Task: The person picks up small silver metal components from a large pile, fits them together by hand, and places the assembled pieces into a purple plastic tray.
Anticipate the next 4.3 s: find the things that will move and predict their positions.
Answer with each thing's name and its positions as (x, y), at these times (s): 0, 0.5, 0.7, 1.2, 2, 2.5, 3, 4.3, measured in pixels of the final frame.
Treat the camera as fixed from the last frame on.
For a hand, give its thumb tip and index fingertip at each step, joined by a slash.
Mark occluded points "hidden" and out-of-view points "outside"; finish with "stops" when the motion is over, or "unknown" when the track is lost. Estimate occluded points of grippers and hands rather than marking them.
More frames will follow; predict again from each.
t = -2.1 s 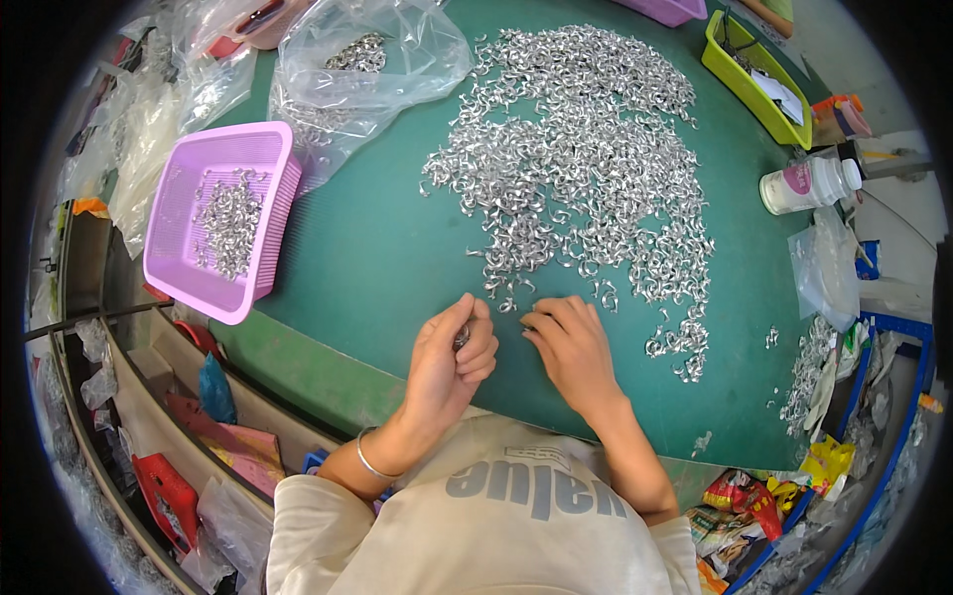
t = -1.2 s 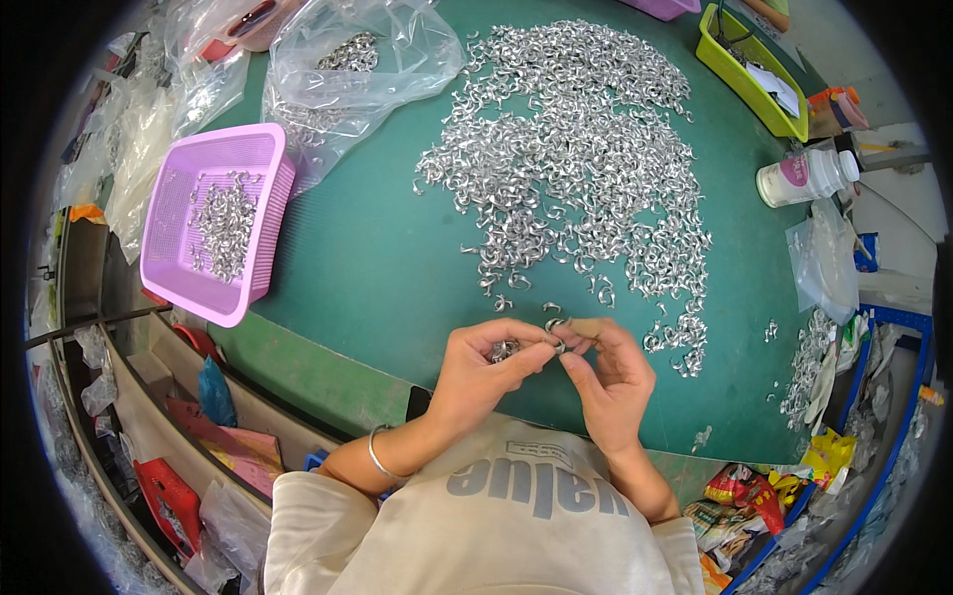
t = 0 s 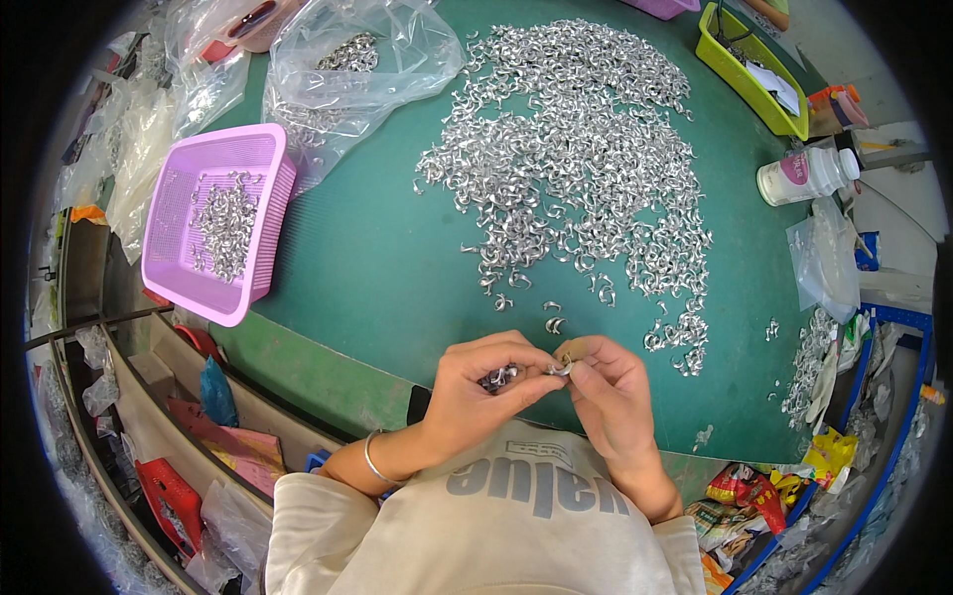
handful of small silver metal parts: (499, 378) (481, 361) (472, 354) (500, 332) (509, 353) (506, 357) hidden (502, 350)
small curved silver metal piece: (560, 369) (496, 348) hidden hidden hidden hidden hidden hidden
small curved silver metal piece: (554, 326) (554, 326) (554, 326) (552, 330) (561, 358) (566, 359) hidden hidden
small curved silver metal piece: hidden hidden hidden hidden (550, 320) (550, 320) (546, 316) (566, 342)
left hand: (552, 383)/(552, 367) (486, 331)/(483, 356) (479, 316)/(479, 356) (537, 325)/(543, 312) (546, 354)/(556, 348) (544, 365)/(544, 358) (212, 235)/(218, 215) (555, 349)/(554, 337)
right hand: (573, 367)/(564, 354) (591, 328)/(594, 308) (568, 315)/(567, 299) (566, 338)/(569, 331) (560, 367)/(579, 352) (566, 358)/(576, 345) (568, 320)/(562, 305) (582, 343)/(561, 334)

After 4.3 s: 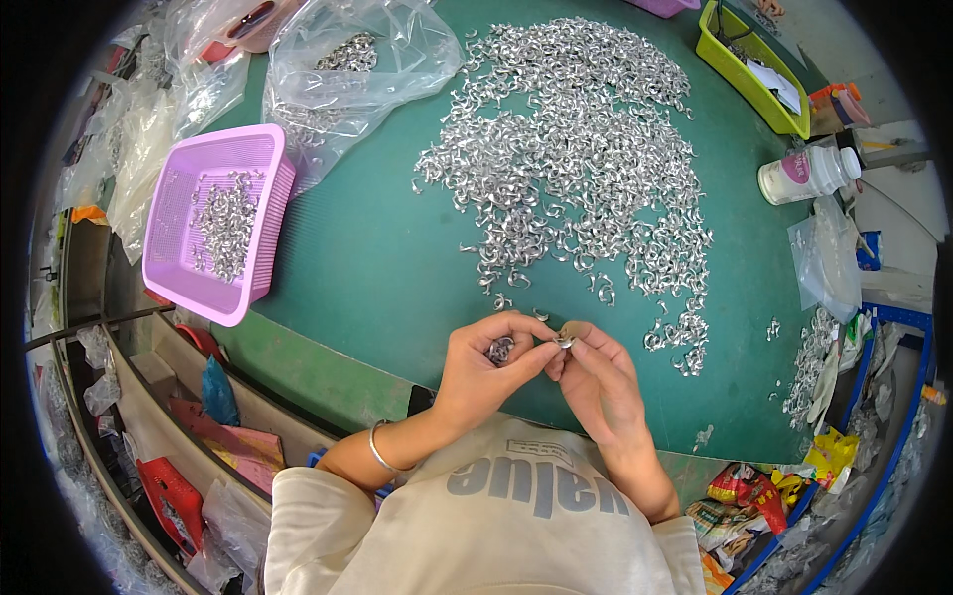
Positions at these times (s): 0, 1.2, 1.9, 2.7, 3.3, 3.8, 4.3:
handful of small silver metal parts: (500, 350) (296, 282) (493, 358) (509, 367) (475, 366) (478, 381) (481, 387)
small curved silver metal piece: (541, 315) (552, 311) (560, 361) (574, 370) (539, 357) (548, 375) (554, 379)
left hand: (553, 349)/(552, 337) (329, 242)/(330, 229) (552, 371)/(549, 360) (564, 373)/(566, 373) (527, 371)/(521, 367) (537, 385)/(539, 369) (542, 386)/(547, 367)
right hand: (580, 343)/(560, 334) (562, 327)/(563, 320) (558, 368)/(563, 351) (581, 363)/(574, 364) (553, 360)/(545, 342) (555, 380)/(555, 360) (559, 385)/(562, 364)

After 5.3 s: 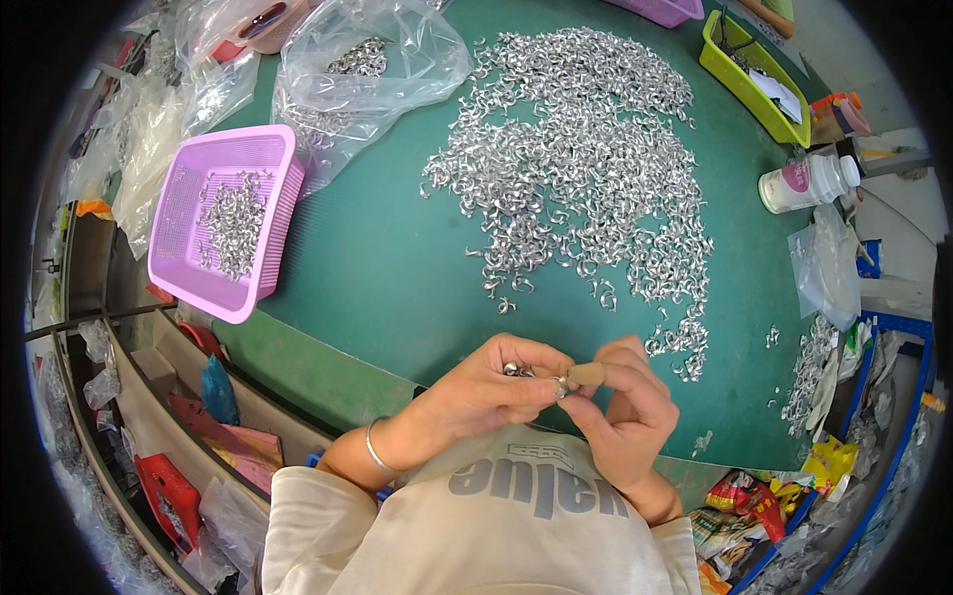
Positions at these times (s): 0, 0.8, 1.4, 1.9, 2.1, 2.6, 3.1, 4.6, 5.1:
handful of small silver metal parts: (515, 369) (507, 362) (514, 336) (482, 314) (475, 321) (460, 339) (482, 356) (492, 356) (490, 372)
small curved silver metal piece: (561, 388) (531, 420) (562, 370) hidden hidden hidden hidden hidden hidden
small curved silver metal piece: hidden hidden hidden hidden hidden hidden (546, 288) (563, 361) (562, 366)
left hand: (557, 388)/(580, 379) (526, 415)/(543, 406) (556, 359)/(575, 348) (527, 314)/(538, 306) (500, 298)/(521, 296) (469, 301)/(484, 287) (488, 325)/(510, 320) (547, 359)/(548, 346) (550, 375)/(544, 362)
right hand: (557, 395)/(571, 376) (530, 425)/(539, 399) (563, 379)/(573, 357) (670, 6)/(678, 3) (585, 159)/(580, 132) (565, 301)/(559, 286) (552, 301)/(556, 276) (573, 367)/(566, 349) (575, 362)/(552, 355)

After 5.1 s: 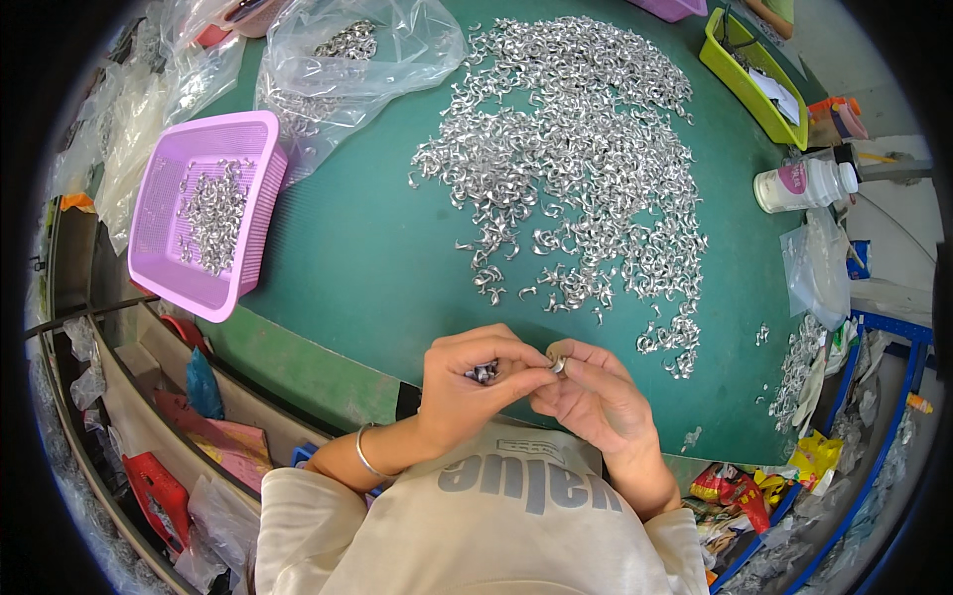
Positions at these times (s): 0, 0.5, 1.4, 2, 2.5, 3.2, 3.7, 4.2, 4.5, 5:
handful of small silver metal parts: (482, 372) (331, 292) (481, 356) (479, 345) hidden hidden (496, 358) (489, 362) stops
small curved silver metal piece: (557, 366) (390, 242) hidden hidden hidden hidden hidden hidden hidden hidden
small curved silver metal piece: hidden (573, 341) (552, 353) (535, 338) hidden hidden hidden hidden hidden hidden
small curved silver metal piece: hidden hidden hidden (560, 309) (561, 309) (562, 344) (567, 355) (507, 352) hidden hidden
left hand: (544, 375)/(538, 362) (368, 253)/(372, 256) (541, 362)/(541, 342) (527, 342)/(527, 346) (514, 313)/(521, 327) (552, 353)/(555, 334) (549, 363)/(553, 345) (509, 334)/(505, 347) (502, 317)/(513, 327) (524, 324)/(530, 329)
right hand: (570, 362)/(547, 354) (576, 336)/(569, 316) (564, 357)/(561, 339) (571, 346)/(582, 331) (576, 314)/(576, 303) (566, 352)/(572, 339) (568, 367)/(578, 350) (578, 312)/(585, 294) (573, 299)/(576, 279) (571, 292)/(573, 278)

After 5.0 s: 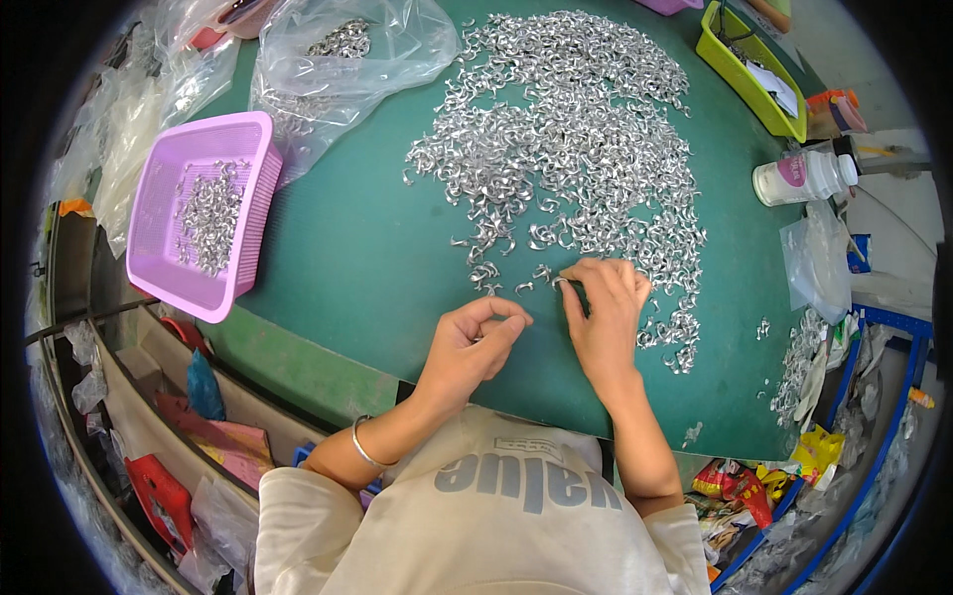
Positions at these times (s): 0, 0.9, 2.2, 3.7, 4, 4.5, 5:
handful of small silver metal parts: (478, 355) (485, 362) (461, 332) (484, 364) (478, 379) stops
small curved silver metal piece: (558, 281) (556, 362) hidden hidden hidden hidden hidden
small curved silver metal piece: hidden hidden hidden (558, 334) (556, 347) (559, 362) (554, 367)
left hand: (520, 320)/(526, 325) (543, 369)/(539, 354) (505, 320)/(510, 310) (547, 354)/(542, 330) (540, 360)/(541, 341) (536, 372)/(536, 353) (536, 373)/(541, 350)
right hand: (567, 287)/(570, 273) (554, 372)/(557, 352) (705, 56)/(686, 47) (566, 339)/(564, 315) (561, 357)/(559, 326) (556, 374)/(565, 350) (550, 385)/(565, 363)

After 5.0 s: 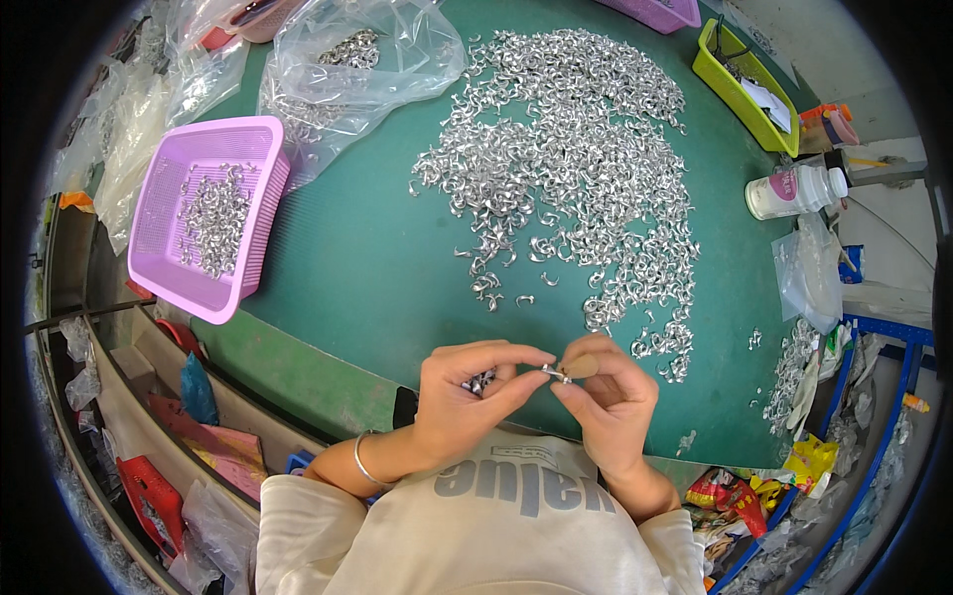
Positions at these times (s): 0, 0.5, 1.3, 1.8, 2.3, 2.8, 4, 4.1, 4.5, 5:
handful of small silver metal parts: (478, 382) (324, 306) (480, 351) (480, 361) (479, 373) (473, 388) (473, 409) (470, 411) (469, 415) (417, 347)
small curved silver metal piece: (555, 373) (381, 262) hidden hidden hidden hidden hidden hidden hidden hidden
small curved silver metal piece: hidden (597, 306) (550, 332) (556, 348) (552, 355) (559, 372) (559, 388) (557, 391) (557, 398) (474, 329)
left hand: (538, 380)/(543, 357) (362, 266)/(359, 250) (536, 344)/(532, 322) (535, 353)/(534, 336) (539, 366)/(540, 347) (538, 380)/(544, 358) (538, 403)/(541, 386) (537, 404)/(541, 388) (536, 409)/(542, 391) (458, 328)/(467, 327)
right hand: (552, 391)/(566, 369) (588, 317)/(594, 296) (555, 340)/(545, 327) (553, 357)/(558, 330) (565, 350)/(548, 353) (563, 375)/(557, 369) (560, 391)/(553, 389) (558, 394)/(553, 394) (557, 405)/(555, 395) (551, 316)/(551, 292)

